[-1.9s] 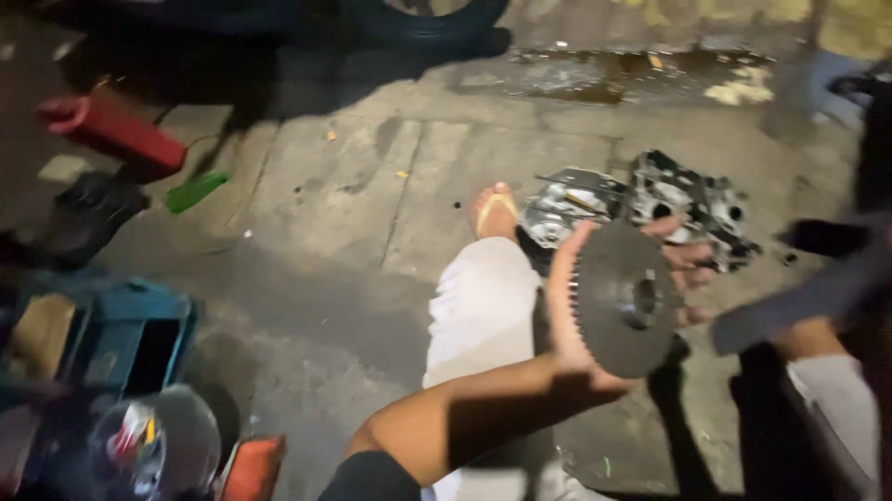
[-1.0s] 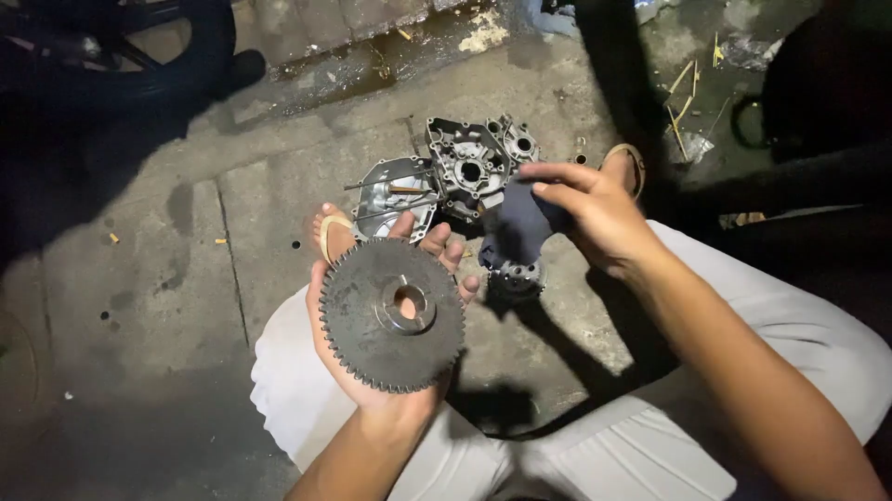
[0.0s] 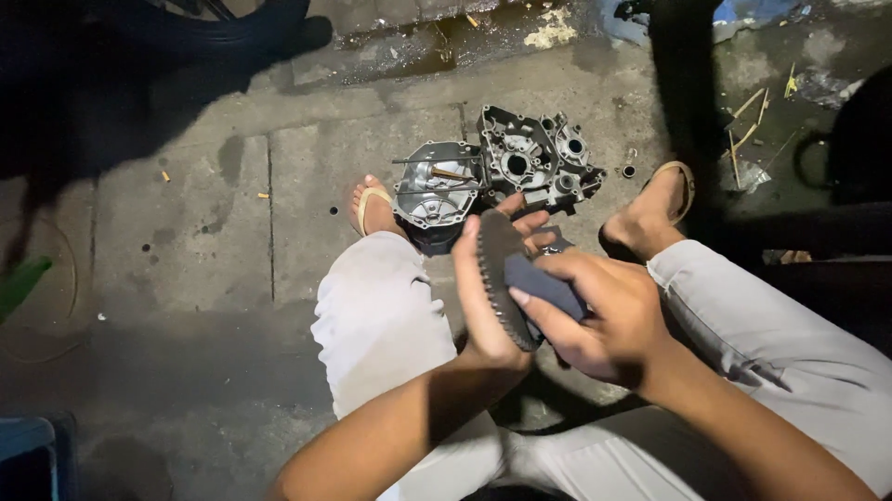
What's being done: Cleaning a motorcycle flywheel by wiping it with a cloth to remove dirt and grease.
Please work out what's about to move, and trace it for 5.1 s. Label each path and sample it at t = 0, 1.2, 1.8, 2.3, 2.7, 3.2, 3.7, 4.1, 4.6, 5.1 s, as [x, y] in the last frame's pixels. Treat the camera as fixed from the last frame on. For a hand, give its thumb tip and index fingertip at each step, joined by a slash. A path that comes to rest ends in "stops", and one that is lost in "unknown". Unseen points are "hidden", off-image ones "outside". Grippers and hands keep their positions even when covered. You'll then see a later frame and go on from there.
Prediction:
toothed metal flywheel gear: [505, 281] [512, 314] [472, 310] [484, 306] [490, 306] [507, 303] [481, 275] [588, 238] [576, 256] [576, 257]
dark grey wiping cloth: [544, 289] [556, 309] [584, 252] [534, 292] [535, 285] [557, 291] [535, 300] [647, 309] [641, 337] [650, 335]
left hand: [468, 226]/[520, 195] [500, 228]/[508, 254] [447, 224]/[460, 247] [462, 223]/[476, 244] [480, 220]/[497, 242] [506, 216]/[515, 245] [420, 187]/[456, 214] [569, 229]/[552, 232] [509, 225]/[514, 253] [578, 244]/[574, 234]
right hand: [529, 300]/[539, 276] [551, 283]/[541, 258] [606, 265]/[608, 217] [527, 311]/[516, 269] [528, 305]/[509, 266] [547, 297]/[553, 280] [515, 333]/[514, 267] [658, 209]/[643, 219] [659, 204]/[631, 215] [675, 202]/[639, 219]

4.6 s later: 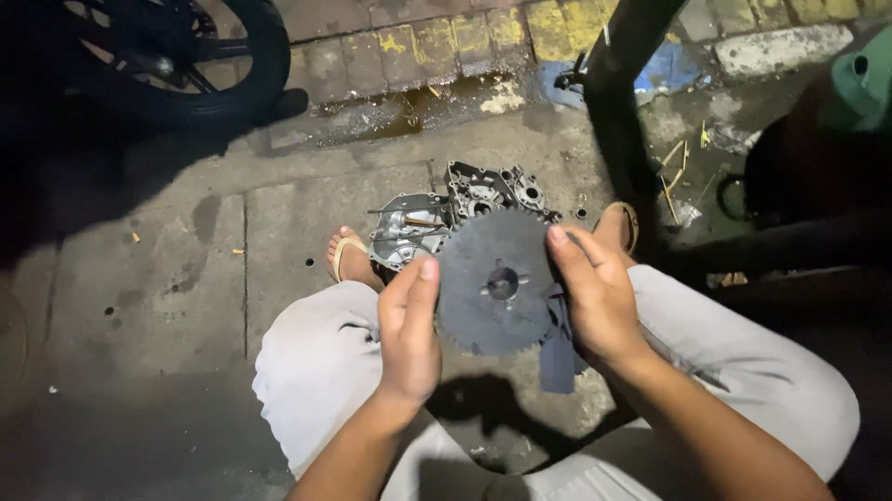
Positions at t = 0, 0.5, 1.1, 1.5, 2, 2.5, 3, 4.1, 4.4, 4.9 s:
toothed metal flywheel gear: [499, 283] [497, 282] [518, 273] [496, 250] [388, 188] [472, 230] [473, 243] [460, 251] [462, 248] [434, 240]
dark grey wiping cloth: [560, 348] [563, 342] [602, 267] [573, 186] [536, 129] [461, 222] [475, 202] [468, 256] [516, 238] [476, 284]
left hand: [440, 259]/[447, 284] [495, 270]/[494, 263] [478, 239]/[511, 241] [437, 221]/[487, 236] [316, 174]/[358, 158] [418, 199]/[464, 197] [425, 202]/[465, 213] [423, 198]/[453, 224] [415, 192]/[448, 216] [380, 190]/[407, 209]
right hand: [558, 236]/[540, 247] [565, 232]/[543, 248] [579, 229]/[568, 232] [528, 169]/[538, 166] [557, 107]/[512, 71] [457, 219]/[451, 191] [475, 214]/[468, 194] [468, 248]/[464, 229] [501, 222]/[490, 203] [482, 280]/[467, 257]

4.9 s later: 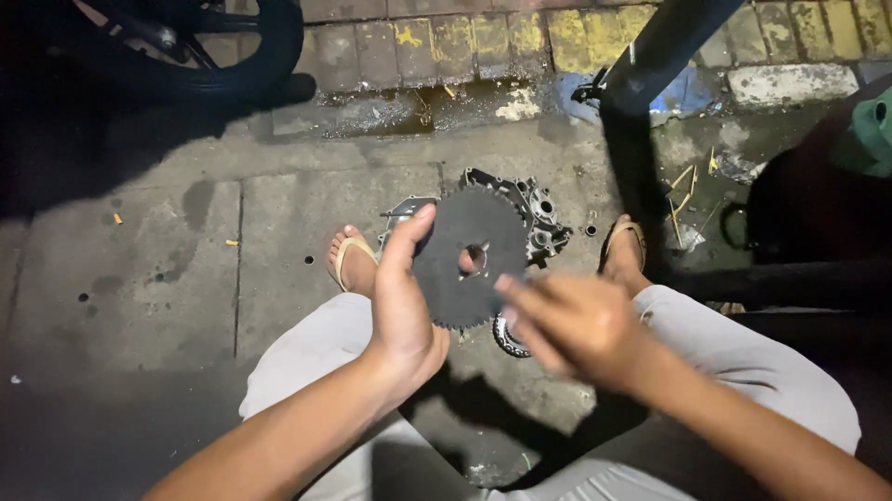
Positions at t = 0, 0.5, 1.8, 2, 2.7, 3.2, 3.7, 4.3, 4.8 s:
toothed metal flywheel gear: [471, 259] [460, 253] [463, 271] [453, 258] [451, 260] [446, 260] [451, 240] [506, 241] [517, 300]
dark grey wiping cloth: [510, 309] [504, 323] [521, 286] [498, 268] [496, 305] [497, 294] [537, 233] [523, 309] [520, 380]
left hand: [422, 199]/[443, 222] [404, 201]/[429, 221] [422, 207]/[420, 228] [408, 200]/[419, 216] [397, 216]/[407, 226] [389, 203]/[410, 227] [376, 194]/[404, 217] [460, 202]/[490, 204] [504, 260]/[526, 270]
right hand: [517, 305]/[504, 280] [512, 295]/[493, 266] [507, 305]/[486, 285] [508, 268]/[495, 240] [485, 291]/[468, 271] [479, 287]/[465, 265] [545, 188]/[542, 173] [562, 185]/[539, 206] [566, 281]/[538, 271]

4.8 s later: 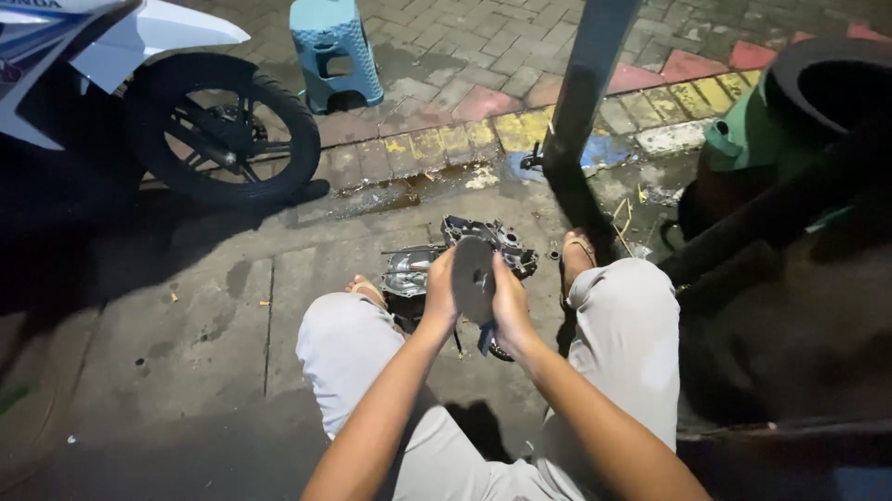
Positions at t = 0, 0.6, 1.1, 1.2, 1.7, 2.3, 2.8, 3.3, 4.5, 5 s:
toothed metal flywheel gear: [474, 278] [461, 370] [450, 397] [452, 395] [449, 392] [445, 385] [439, 382] [435, 387] [431, 381] [433, 375]
dark grey wiping cloth: [488, 338] [490, 429] [507, 396] [508, 393] [518, 370] [441, 350] [409, 406] [437, 368] [417, 395] [421, 402]
left hand: [458, 251]/[476, 257] [444, 356]/[456, 341] [432, 370]/[450, 352] [434, 370]/[454, 352] [435, 352]/[467, 330] [414, 345]/[453, 324] [407, 342]/[454, 332] [401, 349]/[440, 332] [400, 344]/[443, 333] [402, 337]/[440, 322]
right hand: [500, 253]/[485, 258] [508, 356]/[490, 347] [488, 391]/[483, 382] [489, 397]/[484, 385] [526, 371]/[511, 353] [436, 358]/[436, 350] [414, 403]/[409, 397] [429, 379]/[433, 368] [419, 398]/[419, 396] [417, 407]/[423, 402]

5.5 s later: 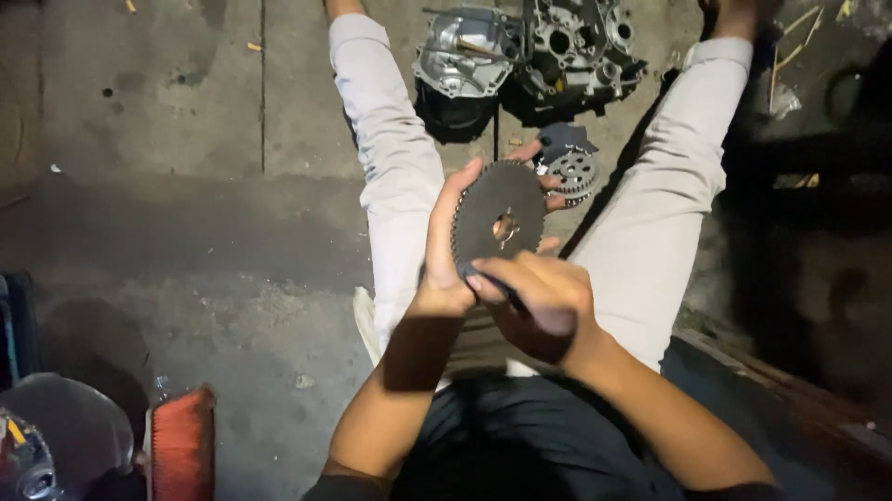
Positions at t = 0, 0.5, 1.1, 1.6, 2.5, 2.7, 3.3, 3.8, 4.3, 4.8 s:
toothed metal flywheel gear: [499, 225] [494, 225] [506, 232] [492, 239] [470, 250] [471, 241] [467, 236] [480, 235] [474, 243] [496, 261]
dark grey wiping cloth: [488, 283] [486, 282] [507, 256] [479, 266] [443, 292] [486, 229] [524, 251] [503, 276] [524, 229] [532, 234]
left hand: [479, 161]/[535, 147] [460, 161]/[523, 151] [474, 180]/[524, 158] [466, 161]/[529, 159] [402, 225]/[458, 160] [410, 223]/[467, 155] [391, 217]/[442, 146] [408, 213]/[462, 151] [418, 225]/[463, 161] [447, 231]/[495, 172]
right hand: [474, 281]/[478, 267] [470, 280]/[468, 265] [480, 245]/[480, 236] [476, 242]/[478, 238] [443, 268]/[450, 258] [475, 232]/[491, 230] [507, 258]/[510, 253] [504, 262]/[506, 257] [513, 224]/[516, 219] [509, 228]/[513, 228]

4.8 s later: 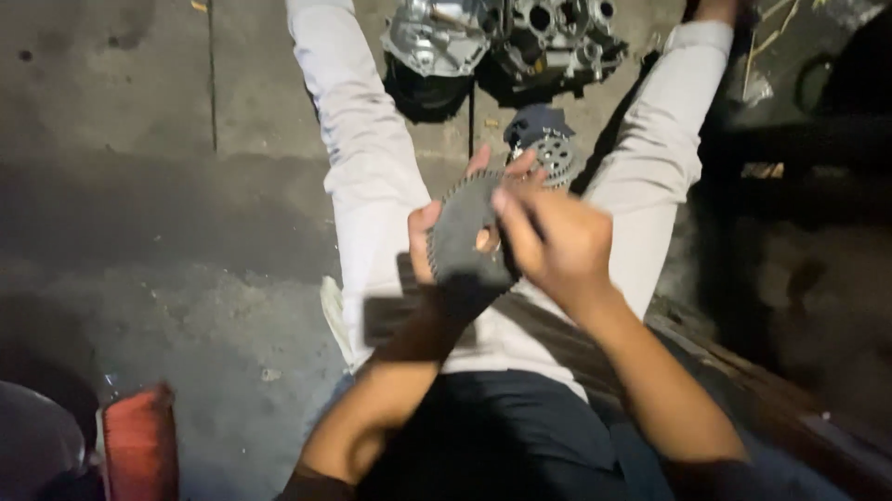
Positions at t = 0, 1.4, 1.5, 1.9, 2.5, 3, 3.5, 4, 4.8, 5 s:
toothed metal flywheel gear: [477, 239] [461, 211] [464, 211] [453, 203] [444, 214] [450, 209] [460, 214] [480, 218] [488, 245] [486, 245]
dark grey wiping cloth: [516, 212] [475, 230] [512, 209] [508, 210] [498, 222] [479, 237] [477, 274] [514, 179] [511, 235] [520, 209]
left hand: [426, 206]/[478, 144] [406, 202]/[449, 121] [403, 200]/[447, 118] [389, 202]/[421, 110] [384, 224]/[406, 126] [377, 212]/[406, 119] [423, 187]/[470, 119] [430, 196]/[488, 126] [433, 232]/[471, 157] [427, 241]/[465, 164]
right hand: [492, 205]/[496, 205] [479, 235]/[484, 227] [495, 215]/[501, 202] [499, 215]/[501, 208] [490, 226]/[494, 223] [475, 259]/[474, 248] [467, 280]/[465, 263] [508, 190]/[504, 180] [523, 223]/[521, 230] [522, 219]/[518, 207]

